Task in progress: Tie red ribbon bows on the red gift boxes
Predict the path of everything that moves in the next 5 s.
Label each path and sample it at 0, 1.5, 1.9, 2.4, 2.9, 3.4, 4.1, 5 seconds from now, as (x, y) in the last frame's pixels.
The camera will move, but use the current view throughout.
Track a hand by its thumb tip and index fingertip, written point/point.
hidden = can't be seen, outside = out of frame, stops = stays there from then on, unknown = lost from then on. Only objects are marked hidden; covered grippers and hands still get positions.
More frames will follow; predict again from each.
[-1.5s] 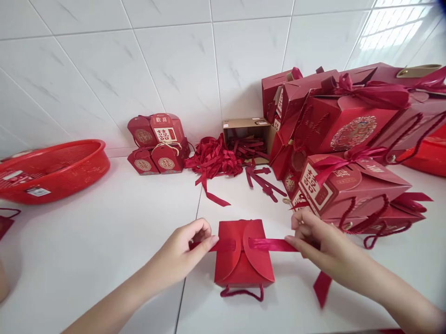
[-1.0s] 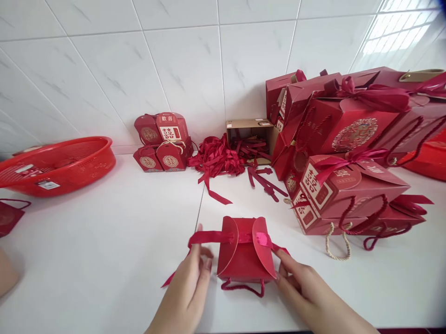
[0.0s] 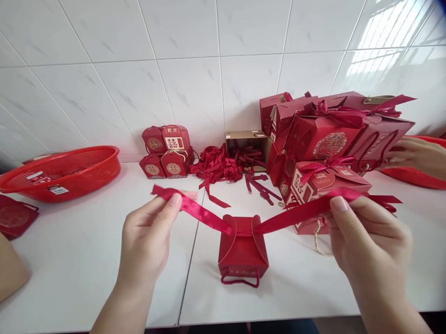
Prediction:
red gift box with red cord handles: (242, 249) (242, 249) (242, 249) (242, 249) (247, 250) (248, 249) (256, 252) (251, 248)
red satin ribbon: (242, 230) (238, 205) (240, 193) (247, 235) (245, 237) (246, 238) (252, 224) (249, 220)
left hand: (182, 197)/(188, 197) (233, 195)/(237, 210) (222, 216)/(229, 199) (172, 263)/(173, 254) (232, 239)/(225, 234) (211, 234)/(211, 245) (242, 232)/(256, 225) (241, 231)/(250, 221)
right hand: (326, 202)/(328, 202) (253, 198)/(236, 208) (273, 202)/(254, 196) (344, 256)/(340, 243) (260, 233)/(267, 237) (285, 235)/(296, 242) (253, 225)/(255, 230) (252, 229)/(259, 231)

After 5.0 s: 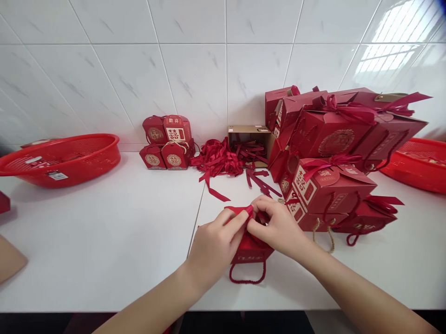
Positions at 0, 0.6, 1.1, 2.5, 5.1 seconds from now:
red gift box with red cord handles: (249, 241) (247, 247) (248, 236) (245, 244) (380, 181)
red satin ribbon: (249, 213) (249, 224) (247, 224) (242, 231) (382, 164)
left hand: (240, 224)/(250, 214) (244, 225)/(252, 231) (224, 219)/(227, 227) (234, 218)/(219, 231) (207, 211)/(214, 201)
right hand: (251, 223)/(259, 224) (258, 234)/(259, 237) (274, 229)/(278, 229) (275, 248)/(281, 252) (277, 243)/(257, 235)

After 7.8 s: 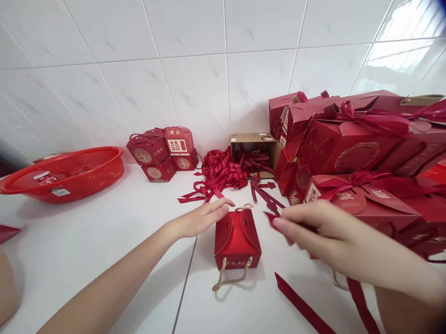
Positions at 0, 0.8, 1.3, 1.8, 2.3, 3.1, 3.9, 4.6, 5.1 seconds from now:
red gift box with gold rope handles: (237, 239) (237, 241) (238, 246) (238, 243) (237, 247) (240, 259) (247, 257) (245, 256) (250, 263)
red satin ribbon: (348, 278) (293, 255) (287, 261) (287, 258) (279, 264) (271, 279) (272, 250) (259, 245) (257, 247)
left hand: (228, 212)/(236, 209) (241, 225)/(254, 227) (244, 224)/(246, 234) (231, 234)/(235, 216) (216, 226)/(214, 223) (222, 227)/(221, 237) (232, 238)/(220, 253) (226, 235)/(203, 245) (204, 252)/(198, 251)
right hand: (270, 230)/(291, 249) (259, 223)/(276, 238) (251, 226)/(267, 243) (265, 207)/(258, 213) (279, 209)/(275, 225) (231, 232)/(232, 244) (275, 259)/(294, 260) (303, 254)/(304, 270) (299, 265)/(291, 245)

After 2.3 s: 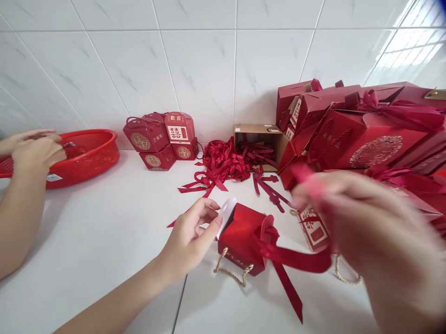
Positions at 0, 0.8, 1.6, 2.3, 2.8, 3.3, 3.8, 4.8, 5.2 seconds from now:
red gift box with gold rope handles: (244, 238) (248, 251) (254, 249) (251, 247) (254, 254) stops
red satin ribbon: (300, 260) (280, 273) (280, 243) (265, 237) (261, 239) (254, 238) (257, 236) (273, 259) (280, 267)
left hand: (221, 217)/(220, 214) (229, 217)/(227, 228) (238, 229)/(224, 244) (231, 226)/(206, 235) (208, 242)/(201, 241) (221, 262)/(219, 232) (206, 235)/(211, 227) (184, 194)/(182, 185) (203, 169)/(217, 173)
right hand: (299, 202)/(291, 218) (238, 223)/(239, 236) (282, 251)/(301, 253) (309, 247)/(310, 263) (303, 258)/(296, 238) (299, 304)/(287, 302) (311, 258)/(299, 238) (364, 213)/(369, 204) (345, 175)/(342, 179)

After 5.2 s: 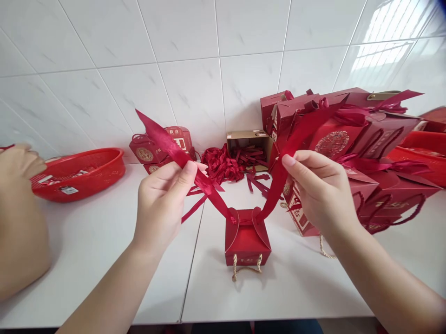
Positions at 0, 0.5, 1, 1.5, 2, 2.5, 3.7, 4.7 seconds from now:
red satin ribbon: (247, 220) (244, 219) (238, 179) (237, 187) (245, 204) (246, 225) (247, 230) (249, 231)
left hand: (194, 163)/(204, 166) (202, 150)/(216, 173) (239, 177)/(243, 189) (233, 185)/(234, 200) (197, 206)/(200, 197) (181, 238)/(178, 246) (221, 219)/(208, 237) (237, 237)/(257, 232)
right hand: (285, 160)/(286, 164) (272, 147)/(272, 155) (248, 177)/(235, 171) (260, 189)/(240, 194) (311, 219)/(300, 214) (333, 256)/(325, 249) (267, 229)/(287, 240) (253, 242)/(257, 244)

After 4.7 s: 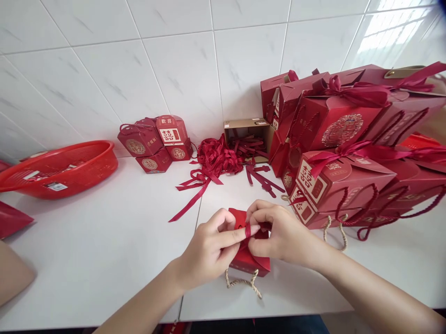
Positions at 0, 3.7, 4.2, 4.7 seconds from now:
red gift box with gold rope handles: (247, 245) (429, 144) stops
red satin ribbon: (248, 230) (432, 95) stops
dark red gift box with gold emblem: (140, 140) (140, 140) (140, 140) (163, 150)
left hand: (236, 236)/(257, 230) (196, 222)/(189, 205) unknown
right hand: (253, 241)/(257, 244) (271, 310)/(244, 296) (238, 269)/(228, 260) (241, 261)/(227, 249)

